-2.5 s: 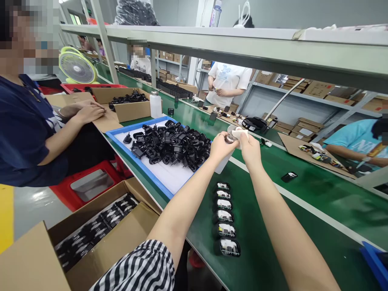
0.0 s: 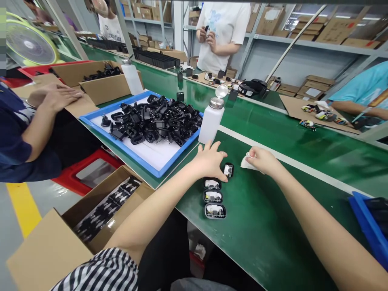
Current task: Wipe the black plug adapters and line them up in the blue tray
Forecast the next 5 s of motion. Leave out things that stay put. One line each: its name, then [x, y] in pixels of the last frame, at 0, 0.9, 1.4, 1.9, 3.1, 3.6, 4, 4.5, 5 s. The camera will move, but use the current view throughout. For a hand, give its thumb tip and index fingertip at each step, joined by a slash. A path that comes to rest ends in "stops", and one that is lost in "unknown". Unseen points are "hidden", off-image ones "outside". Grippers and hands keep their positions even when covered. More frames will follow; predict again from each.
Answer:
white wiping cloth: [248, 162] [258, 169] stops
black adapter body: [229, 170] [228, 170] [240, 192] hidden hidden hidden hidden hidden hidden
black two-pin plug adapter: hidden hidden [191, 166] [277, 242] [264, 233] [273, 236] [263, 233] stops
black two-pin plug adapter: hidden hidden hidden hidden hidden hidden hidden [178, 138] [239, 250]
left hand: [227, 181]/[226, 155] [172, 144]/[168, 130] [196, 170]/[196, 149] [256, 210]/[291, 240] [258, 238]/[258, 217] [258, 235]/[253, 230] [224, 196]/[228, 185] [183, 141]/[179, 137] [229, 258]/[228, 224]
right hand: [245, 158]/[246, 156] [246, 163]/[250, 145] [232, 193]/[230, 180] [307, 282]/[296, 232] [272, 235]/[262, 225] [268, 237]/[263, 232] [273, 241]/[270, 206] [283, 252]/[275, 219] [233, 248]/[230, 230]

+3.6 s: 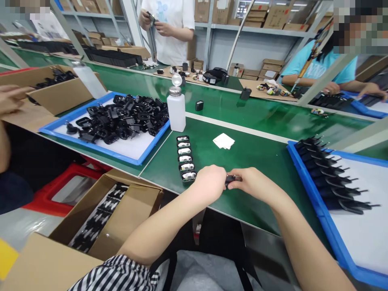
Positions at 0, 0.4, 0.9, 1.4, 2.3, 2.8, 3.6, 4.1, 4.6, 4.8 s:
black two-pin plug adapter: [231, 180] [223, 180] stops
black two-pin plug adapter: hidden hidden [150, 130] [197, 184] [191, 180] [193, 179] [193, 184] stops
black adapter body: [199, 106] [199, 106] [199, 106] [199, 106] [199, 106] [199, 106] [260, 117] [236, 156] [232, 163] [232, 163]
black two-pin plug adapter: hidden hidden hidden hidden hidden hidden hidden [148, 127] [173, 131] [180, 144]
left hand: [223, 184]/[220, 183] [193, 163]/[195, 154] [156, 132]/[152, 130] [191, 191]/[194, 177] [189, 185]/[190, 176] [185, 183]/[186, 185] [196, 191]/[199, 179] [147, 126]/[146, 124] [168, 132]/[168, 130] [177, 148]/[178, 142]
right hand: [231, 184]/[227, 182] [231, 183]/[229, 163] [231, 183]/[227, 166] [196, 188]/[194, 179] [194, 182]/[190, 175] [197, 184]/[193, 185] [253, 117]/[259, 114] [228, 157]/[234, 155] [194, 135]/[193, 129] [182, 149]/[181, 147]

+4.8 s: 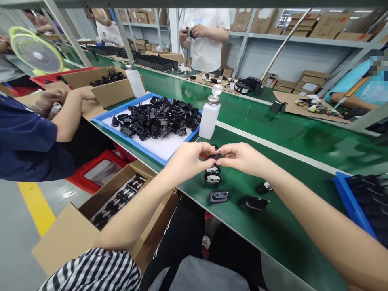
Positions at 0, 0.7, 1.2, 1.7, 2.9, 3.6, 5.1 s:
black two-pin plug adapter: [215, 154] [216, 136] [217, 141] [213, 144] [216, 143] [216, 145] hidden
left hand: [212, 159]/[213, 152] [224, 143]/[222, 135] [201, 152]/[208, 141] [207, 150]/[211, 139] [210, 148]/[209, 148] [210, 150]/[210, 149] [208, 139]/[217, 132]
right hand: [216, 161]/[213, 157] [219, 132]/[214, 131] [220, 139]/[217, 136] [215, 144]/[213, 142] [216, 148]/[216, 145] [216, 149]/[217, 148] [217, 141]/[210, 137]

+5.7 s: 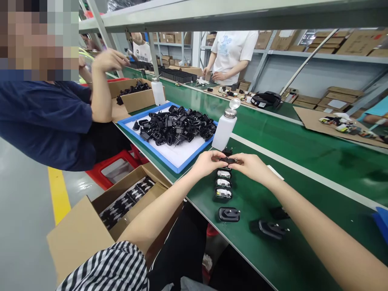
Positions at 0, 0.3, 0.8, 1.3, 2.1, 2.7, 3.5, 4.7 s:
black two-pin plug adapter: hidden hidden hidden hidden [181, 135] [234, 160] [225, 171] [228, 172]
left hand: [226, 164]/[226, 158] [221, 166]/[222, 159] [223, 168]/[223, 166] [223, 169]/[221, 167] [180, 137]/[185, 134] [224, 160]/[227, 152] [218, 176]/[222, 166] [222, 176]/[224, 175]
right hand: [231, 164]/[226, 161] [229, 166]/[224, 163] [229, 167]/[228, 164] [229, 167]/[230, 167] [248, 158]/[246, 154] [234, 164]/[231, 160] [230, 173]/[226, 170] [230, 177]/[230, 177]

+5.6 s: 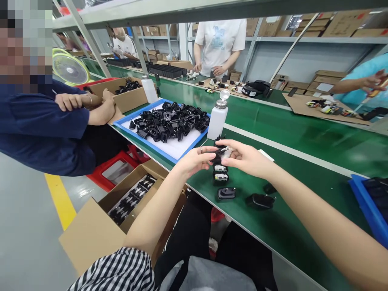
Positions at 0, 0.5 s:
left hand: [216, 155]/[217, 149] [213, 166]/[214, 154]
right hand: [221, 160]/[217, 143] [230, 159]/[229, 156]

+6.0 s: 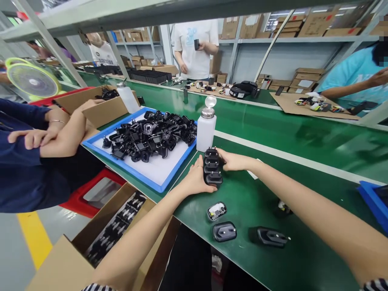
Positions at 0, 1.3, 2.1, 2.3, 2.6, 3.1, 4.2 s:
black two-pin plug adapter: [212, 154] outside outside outside outside stops
black two-pin plug adapter: [212, 162] hidden outside outside outside outside outside
black two-pin plug adapter: [213, 179] hidden hidden hidden hidden hidden outside

